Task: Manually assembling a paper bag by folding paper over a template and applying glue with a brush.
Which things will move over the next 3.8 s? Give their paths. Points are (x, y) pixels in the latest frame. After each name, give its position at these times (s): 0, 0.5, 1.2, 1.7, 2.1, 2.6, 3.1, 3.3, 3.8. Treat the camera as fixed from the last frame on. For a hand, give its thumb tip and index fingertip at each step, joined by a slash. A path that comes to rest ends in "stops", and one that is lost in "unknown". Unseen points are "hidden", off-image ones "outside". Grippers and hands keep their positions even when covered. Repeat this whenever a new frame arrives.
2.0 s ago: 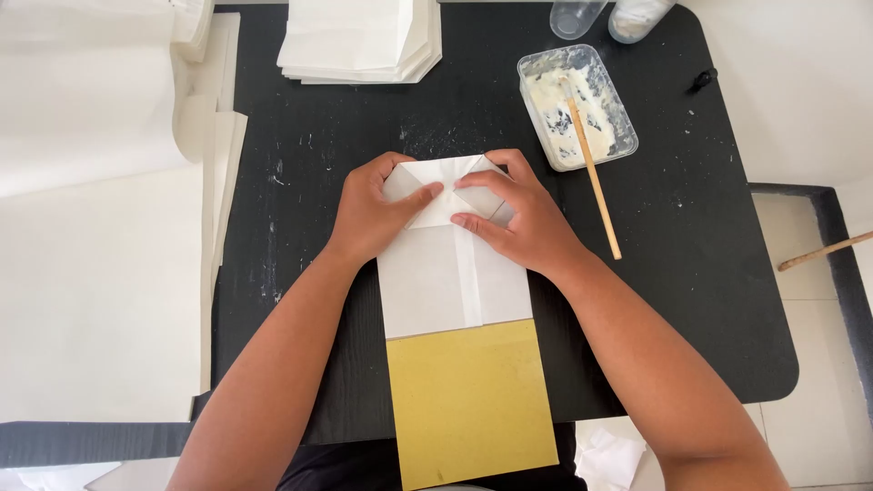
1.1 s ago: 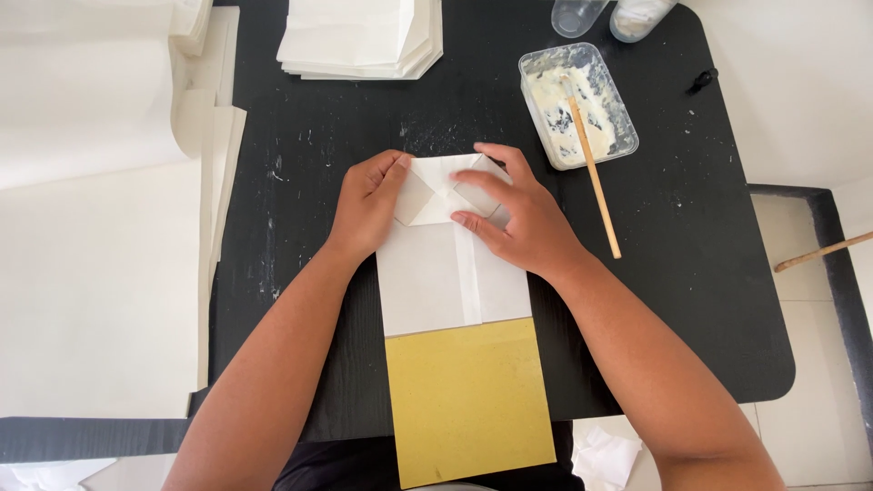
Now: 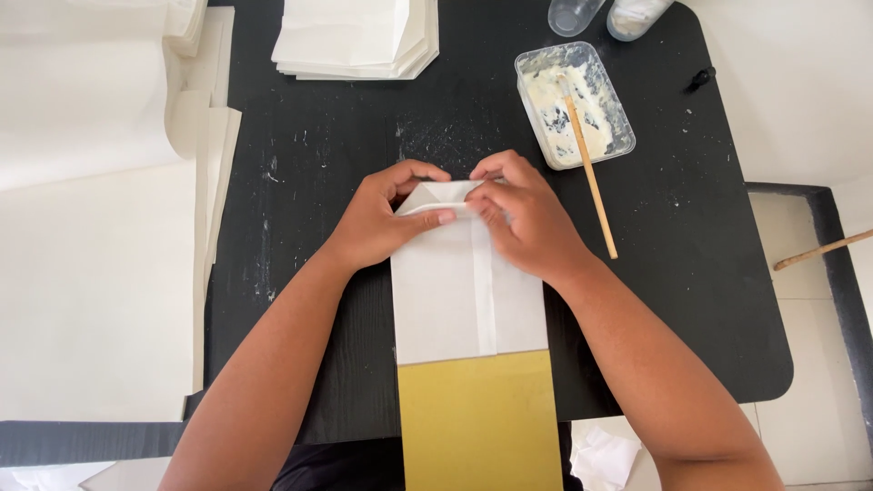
white paper bag: (467, 270) (472, 279) (525, 205) (462, 179) (465, 183) (620, 113) (613, 77) (499, 140) (442, 178)
yellow cardboard template: (475, 374) (471, 386) (446, 307) (365, 240) (370, 245) (357, 201) (386, 250) stops
left hand: (451, 217)/(449, 180) (454, 211)/(452, 179) (433, 275)/(435, 252) (346, 133)/(340, 167) (349, 135)/(345, 172) (303, 127)/(302, 154) (379, 157)/(357, 106) (475, 221)/(437, 147) (435, 213)/(438, 208)
right hand: (468, 199)/(475, 209) (472, 200)/(460, 189) (603, 121)/(618, 115) (565, 134)/(563, 147) (569, 135)/(563, 160) (742, 86)/(721, 118) (715, 102)/(775, 67) (563, 201)/(538, 198) (542, 179)/(511, 196)

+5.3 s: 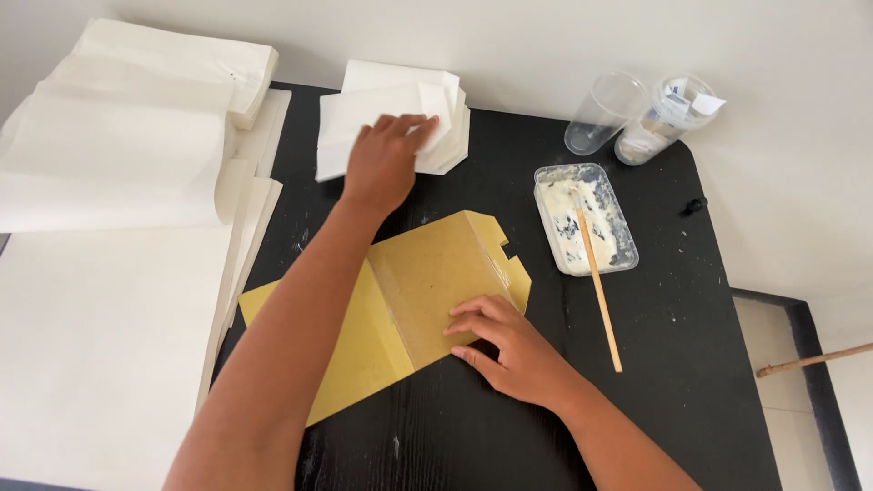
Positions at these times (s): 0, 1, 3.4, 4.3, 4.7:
white paper bag: (379, 125) (394, 111) (385, 111) stops
yellow cardboard template: (389, 311) (389, 311) (404, 337) (314, 385) (314, 385)
white paper sheet: (116, 157) (116, 157) (116, 157) (113, 166) (84, 256)
left hand: (392, 151)/(433, 120) (464, 174)/(454, 129) outside (114, 369)/(109, 344) (39, 358)/outside
right hand: (457, 350)/(445, 338) (457, 347)/(445, 337) (464, 332)/(454, 309) (175, 252)/(205, 215) (100, 310)/(120, 320)

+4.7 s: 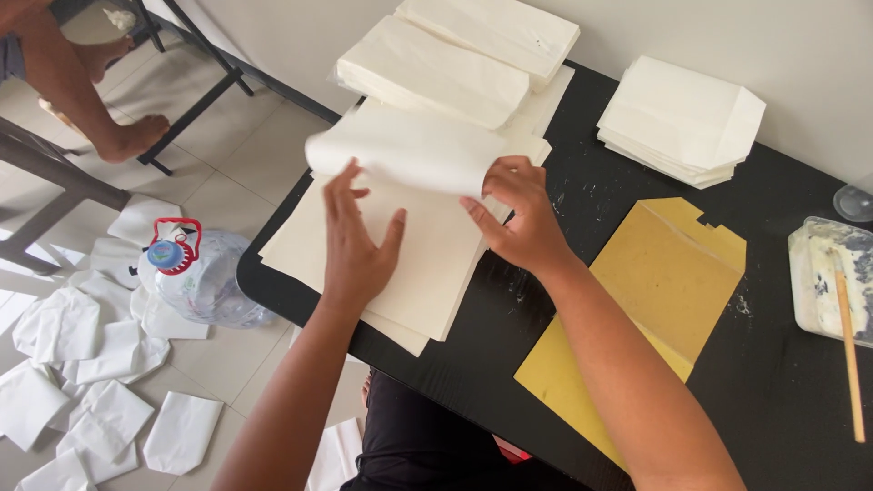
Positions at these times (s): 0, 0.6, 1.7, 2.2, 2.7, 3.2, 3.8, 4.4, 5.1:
white paper sheet: (406, 150) (395, 164) (732, 267) (788, 282) (663, 240) (652, 204) (662, 229) (713, 250) outside
left hand: (398, 214)/(359, 166) (347, 217)/(274, 166) (611, 298)/(641, 229) (707, 369)/(777, 248) (665, 192)/(622, 185) (613, 201)/(588, 190) (645, 189)/(603, 172) (671, 276)/(730, 251) (680, 294)/(683, 235)
right hand: (464, 195)/(472, 209) (481, 186)/(485, 215) outside outside outside (799, 295)/(829, 273) (783, 298)/(819, 270) (797, 296)/(798, 268) outside

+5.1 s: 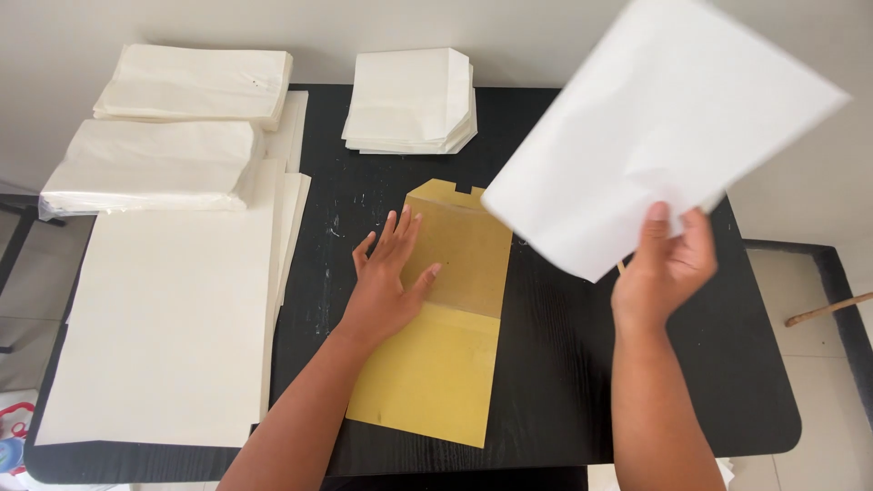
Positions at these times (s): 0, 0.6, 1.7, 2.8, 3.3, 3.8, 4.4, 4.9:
yellow cardboard template: (439, 311) (444, 311) (439, 329) (409, 354) (412, 360) (435, 371) (464, 346) (467, 318)
white paper sheet: (655, 136) (750, 153) (657, 160) (497, 175) (489, 196) (501, 189) (473, 173) (434, 242)
left hand: (439, 270)/(420, 217) (440, 281)/(430, 233) (385, 185)/(381, 184) (418, 201)/(431, 201) (422, 202)/(436, 204) (422, 204)/(435, 208) (394, 197)/(408, 195) (374, 187)/(385, 186)
right hand: (654, 203)/(659, 195) (751, 221)/(758, 206) (631, 211)/(673, 175) (553, 237)/(553, 199) (576, 229)/(575, 199) (559, 226)/(584, 202) (510, 273)/(507, 236) (495, 289)/(485, 262)

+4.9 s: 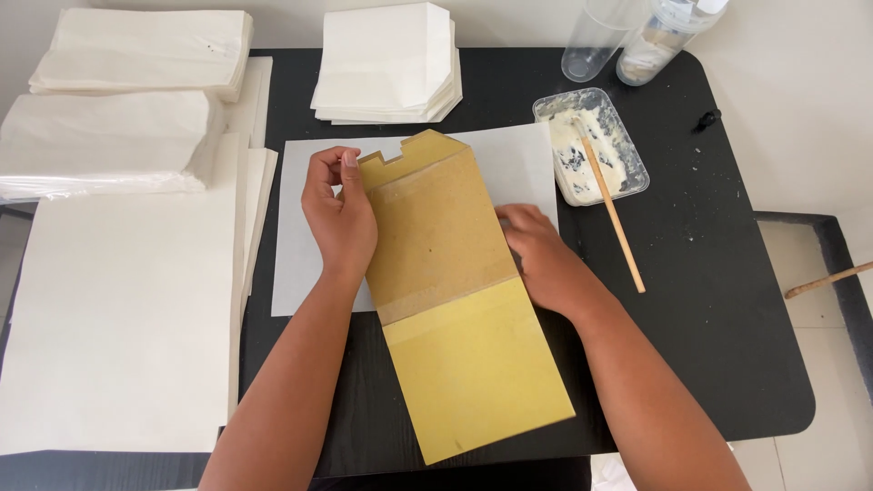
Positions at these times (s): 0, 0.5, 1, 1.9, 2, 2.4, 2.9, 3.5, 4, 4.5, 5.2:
yellow cardboard template: (450, 300) (462, 309) (465, 316) (440, 299) stops
white paper sheet: (416, 218) (428, 230) (434, 231) (421, 219) stops
clear plastic glue tub: (592, 146) (592, 146) (612, 133) stops
wooden-handled glue brush: (611, 209) (611, 209) (662, 180) stops
left hand: (339, 154)/(353, 154) (425, 199)/(409, 188) (429, 204)/(423, 196) (393, 188)/(413, 182) (393, 188)/(415, 183) (400, 194)/(419, 186) (402, 191)/(414, 187) (405, 189)/(415, 184) (413, 191)/(419, 186) stops
right hand: (484, 267)/(471, 238) (543, 208)/(536, 165) (551, 199)/(572, 160) (510, 220)/(524, 184) (511, 220)/(524, 185) (517, 220)/(529, 187) (518, 223)/(531, 187) (518, 224)/(532, 189) (518, 225)/(532, 190) (508, 228)/(513, 188) (510, 212)/(513, 181)

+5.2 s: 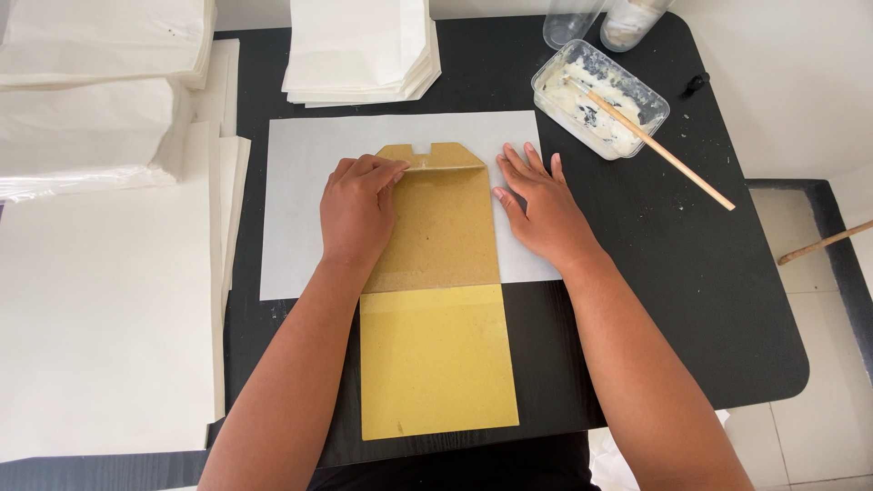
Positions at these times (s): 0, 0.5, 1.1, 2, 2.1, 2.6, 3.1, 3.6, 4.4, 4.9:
white paper sheet: (406, 202) (406, 202) (406, 202) (406, 202) (406, 202) (406, 202) (406, 202) (410, 207) (412, 203) (366, 212)
left hand: (392, 170)/(402, 168) (394, 170)/(402, 166) (396, 169)/(403, 165) (393, 173)/(399, 170) (393, 174)/(399, 169) (398, 174)/(403, 169) (435, 205)/(422, 173) (438, 207)/(424, 170) (429, 209)/(420, 170) (427, 208)/(418, 169)
right hand: (495, 191)/(498, 158) (497, 191)/(497, 159) (495, 192)/(497, 159) (496, 192)/(496, 158) (496, 192)/(496, 159) (495, 192)/(496, 158) (507, 186)/(523, 149) (504, 179)/(506, 147) (537, 182)/(540, 199) (463, 190)/(476, 206)

